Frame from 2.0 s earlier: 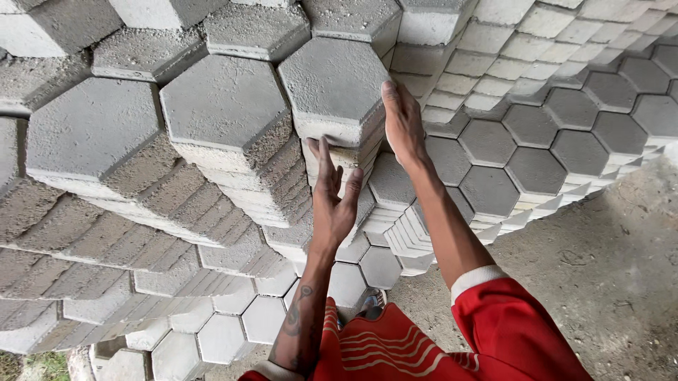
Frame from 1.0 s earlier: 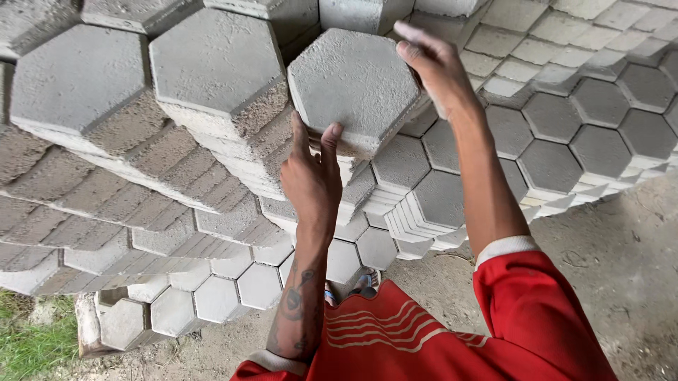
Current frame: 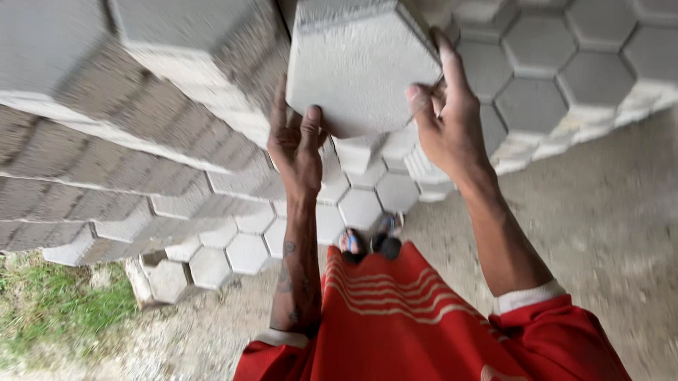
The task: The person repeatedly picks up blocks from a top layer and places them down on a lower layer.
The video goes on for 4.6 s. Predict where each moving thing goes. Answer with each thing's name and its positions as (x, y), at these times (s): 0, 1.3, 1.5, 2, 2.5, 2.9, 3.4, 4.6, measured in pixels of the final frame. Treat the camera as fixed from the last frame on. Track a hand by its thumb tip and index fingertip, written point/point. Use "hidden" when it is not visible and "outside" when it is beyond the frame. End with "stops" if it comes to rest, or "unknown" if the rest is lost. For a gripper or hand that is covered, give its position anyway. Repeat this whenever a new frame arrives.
gray hexagonal concrete paver: (360, 72) (385, 178) (386, 176) (384, 173) stops
gray hexagonal concrete paver: outside outside outside outside outside outside outside (371, 29)
left hand: (311, 108)/(281, 79) (377, 173)/(366, 171) (374, 174)/(374, 178) (368, 175)/(371, 175) (374, 184)/(368, 185) (349, 160)/(352, 153) (342, 97)/(307, 72) (324, 79)/(301, 71)
right hand: (419, 84)/(436, 32) (402, 186)/(416, 173) (405, 190)/(407, 188) (407, 177)/(411, 177) (420, 192)/(417, 193) (415, 186)/(409, 184) outside (409, 32)/(412, 46)

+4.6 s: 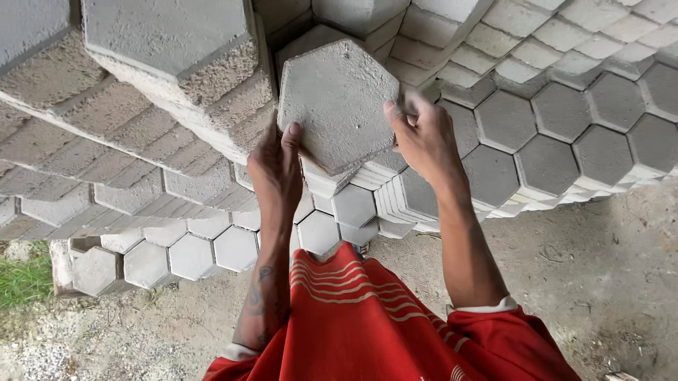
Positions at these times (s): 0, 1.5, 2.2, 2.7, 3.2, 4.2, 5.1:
gray hexagonal concrete paver: (338, 106) (340, 263) (354, 219) (355, 208) (354, 209) (357, 202) (357, 202)
gray hexagonal concrete paver: (309, 40) (309, 40) (309, 40) (309, 40) (309, 40) (309, 40) (328, 120)
left hand: (294, 126)/(275, 110) (330, 245)/(324, 238) (337, 217)/(338, 215) (341, 202)/(343, 207) (334, 208)/(335, 213) (308, 166)/(295, 136) (299, 130)/(276, 120)
right hand: (386, 104)/(388, 116) (364, 259)/(371, 259) (373, 216)/(374, 222) (376, 213)/(373, 219) (376, 215)/(370, 219) (378, 107)/(386, 99) (379, 123)/(401, 108)

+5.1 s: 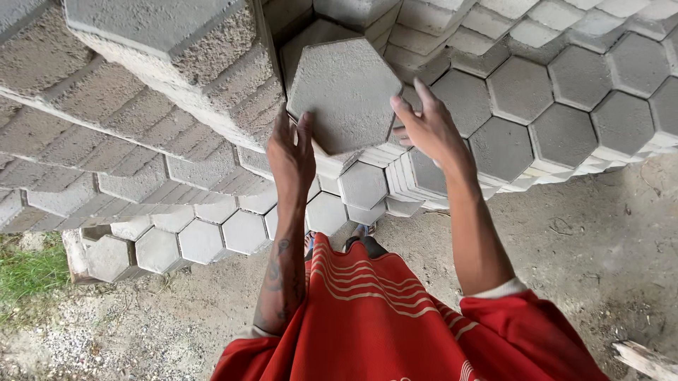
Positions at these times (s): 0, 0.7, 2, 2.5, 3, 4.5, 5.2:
gray hexagonal concrete paver: (343, 96) (346, 122) (367, 194) (363, 193) (365, 188) (369, 182) (369, 182)
gray hexagonal concrete paver: (312, 36) (312, 36) (312, 36) (312, 36) (312, 36) (338, 88) (340, 106)
left hand: (307, 110)/(281, 99) (305, 140)/(293, 112) (356, 187)/(346, 181) (351, 181)/(350, 190) (343, 186)/(345, 191) (314, 121)/(308, 119) (312, 129)/(308, 122)
right hand: (394, 99)/(416, 81) (390, 138)/(402, 110) (388, 190)/(393, 193) (387, 198)/(380, 203) (388, 190)/(390, 198) (392, 119)/(390, 133) (372, 95)/(385, 73)

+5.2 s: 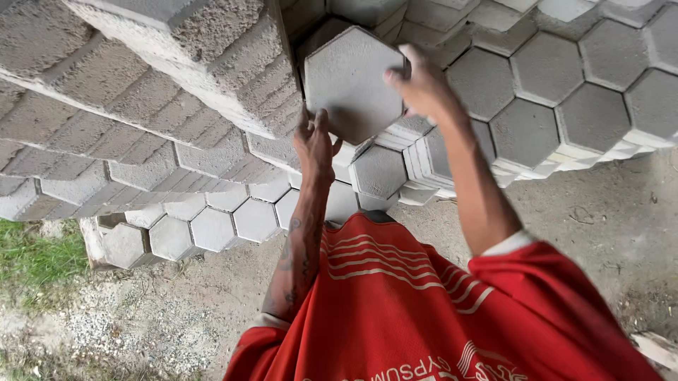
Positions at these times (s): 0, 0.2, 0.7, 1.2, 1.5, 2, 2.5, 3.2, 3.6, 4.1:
gray hexagonal concrete paver: (353, 85) (357, 111) (385, 202) (386, 178) (386, 174) (385, 170) (389, 162) (389, 162) (389, 162) hidden
gray hexagonal concrete paver: (321, 36) (321, 36) (321, 36) (321, 36) (321, 36) (321, 36) (321, 36) (351, 91) (360, 92) (383, 139)
left hand: (323, 111)/(318, 103) (330, 129)/(319, 111) (367, 190)/(357, 182) (366, 174)/(360, 166) (362, 175)/(364, 183) (360, 167)/(362, 177) (363, 155)/(359, 161) (331, 122)/(318, 113) (326, 113)/(331, 113) (346, 145)/(334, 134)
right hand: (388, 70)/(402, 47) (392, 117)/(411, 92) (404, 208)/(420, 208) (408, 180)/(416, 180) (405, 186)/(402, 190) (408, 182)/(403, 186) (407, 159)/(412, 168) (376, 125)/(371, 136) (387, 73)/(402, 61) (410, 139)/(421, 134)

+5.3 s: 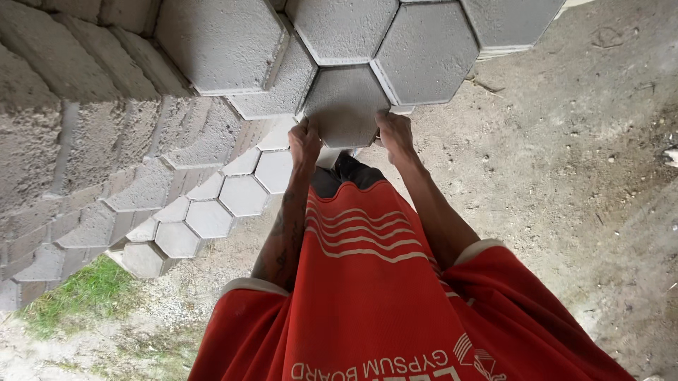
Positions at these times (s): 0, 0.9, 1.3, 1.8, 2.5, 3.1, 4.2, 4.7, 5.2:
gray hexagonal concrete paver: (345, 106) (303, 145) (303, 145) (303, 145) (303, 145) (303, 145) hidden hidden hidden
gray hexagonal concrete paver: (219, 42) (219, 42) (208, 29) (257, 91) (295, 131) (353, 128) (346, 109) (337, 122) (337, 122)
left hand: (312, 121)/(318, 132) (303, 148)/(302, 143) (231, 128)/(227, 111) (233, 144)/(211, 123) (253, 161)/(250, 142) (321, 138)/(306, 127) (321, 146)/(314, 136) (314, 214)/(312, 198) (118, 321)/(119, 282)
right hand: (379, 112)/(376, 121) (347, 137)/(364, 130) (246, 6)/outside (294, 126)/(302, 147) (321, 131)/(338, 101) (383, 135)/(399, 121) (385, 150)/(383, 147) (367, 221)/(368, 210) (291, 222)/(295, 195)

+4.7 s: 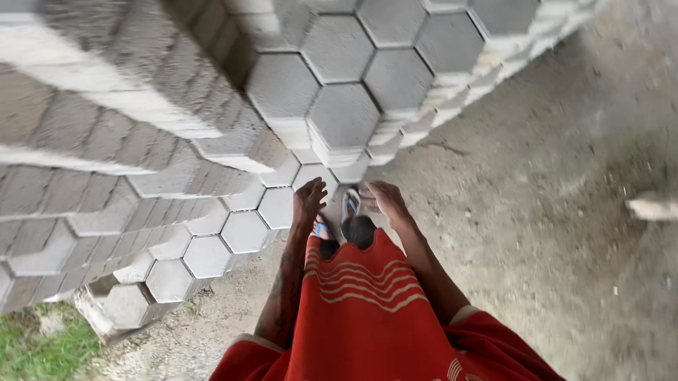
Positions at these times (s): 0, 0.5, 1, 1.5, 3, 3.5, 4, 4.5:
gray hexagonal concrete paver: outside outside outside outside (219, 183) (295, 209) (297, 171) (300, 165)
left hand: (322, 182)/(320, 178) (187, 162)/(189, 145) (4, 111)/outside outside (171, 206)/(158, 187) (282, 209)/(275, 207) (285, 184)/(276, 179) (284, 180)/(287, 185)
right hand: (367, 182)/(367, 184) (311, 145)/(312, 142) outside (116, 82)/(118, 74) (242, 182)/(262, 155) (310, 203)/(321, 205) (313, 170)/(319, 167) (320, 170)/(317, 176)

